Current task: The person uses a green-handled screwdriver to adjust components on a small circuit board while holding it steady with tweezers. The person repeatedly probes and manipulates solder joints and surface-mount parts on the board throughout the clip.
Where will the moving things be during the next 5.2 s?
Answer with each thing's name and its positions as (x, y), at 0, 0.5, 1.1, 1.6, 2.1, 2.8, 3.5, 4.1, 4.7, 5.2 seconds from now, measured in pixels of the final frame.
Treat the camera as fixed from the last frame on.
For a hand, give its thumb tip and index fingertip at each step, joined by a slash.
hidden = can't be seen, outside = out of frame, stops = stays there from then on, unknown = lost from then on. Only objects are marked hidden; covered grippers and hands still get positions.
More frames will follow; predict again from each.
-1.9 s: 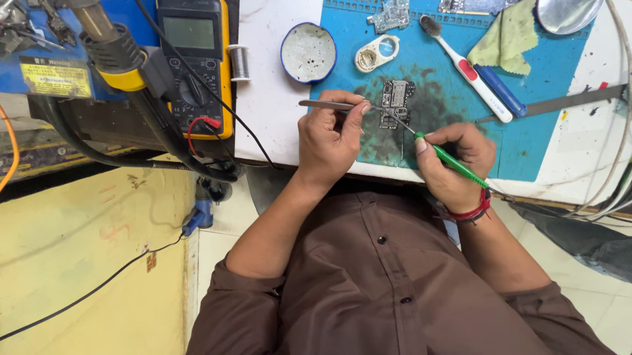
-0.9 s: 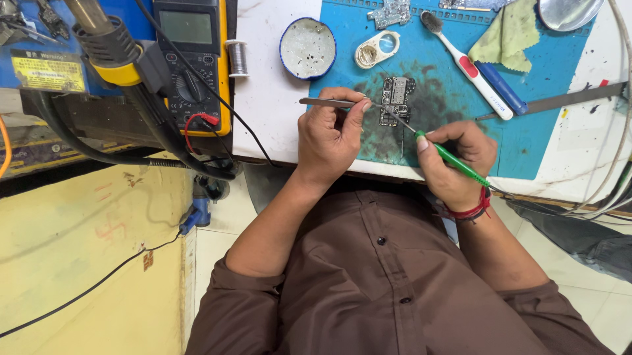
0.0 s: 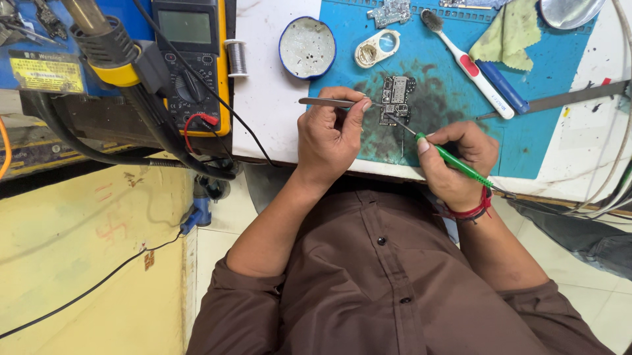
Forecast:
green-handled soldering tool: (440, 151) (439, 148) (439, 147) (443, 148) (445, 149) (449, 152) (422, 109) (448, 158) (443, 158) (443, 156)
right hand: (425, 139)/(434, 141) (423, 136)/(433, 137) (424, 135)/(435, 135) (428, 135)/(438, 135) (431, 135)/(442, 136) (432, 135)/(443, 136) (397, 130)/(407, 92) (434, 147)/(445, 145) (427, 145)/(437, 145) (427, 143)/(438, 143)

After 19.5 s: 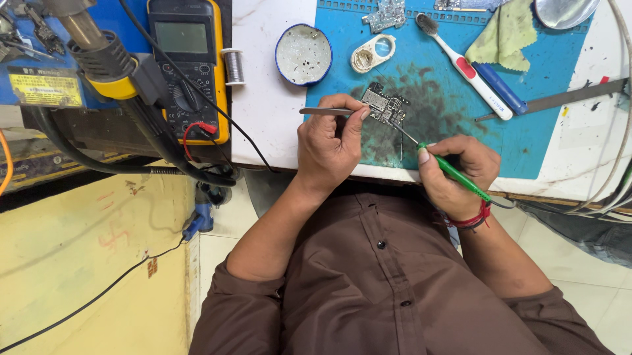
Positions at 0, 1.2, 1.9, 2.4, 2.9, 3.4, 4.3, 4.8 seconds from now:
green-handled soldering tool: (441, 162) (434, 154) (438, 122) (416, 113) (431, 153) stops
small black circuit board: (385, 105) (385, 105) (385, 105) (375, 111) stops
right hand: (425, 149)/(434, 149) (419, 142)/(427, 141) (399, 142)/(428, 106) (400, 127)/(402, 103) (420, 148)/(426, 138) (418, 146)/(423, 142) stops

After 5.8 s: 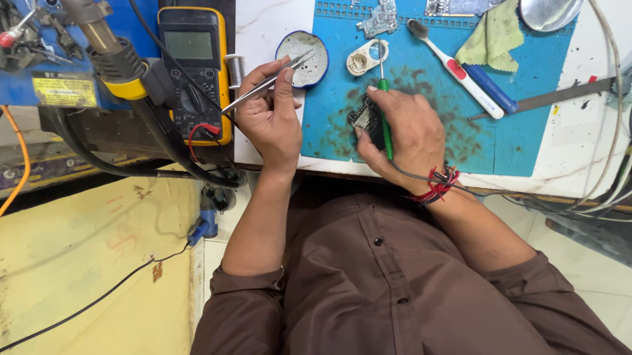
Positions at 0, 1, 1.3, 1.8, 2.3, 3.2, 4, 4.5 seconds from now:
green-handled soldering tool: (385, 104) (399, 103) (428, 112) (431, 147) stops
metal tweezers: (268, 82) (265, 86) (305, 110) (339, 118) stops
left hand: (288, 71)/(281, 64) (288, 73)/(283, 69) (337, 102)/(332, 98) (366, 109)/(362, 105) stops
right hand: (362, 133)/(372, 90) (375, 120)/(388, 89) (423, 114)/(425, 95) (420, 139)/(427, 135) (422, 141)/(429, 137) (423, 138)/(430, 134) (422, 138)/(428, 135) (418, 140)/(424, 137)

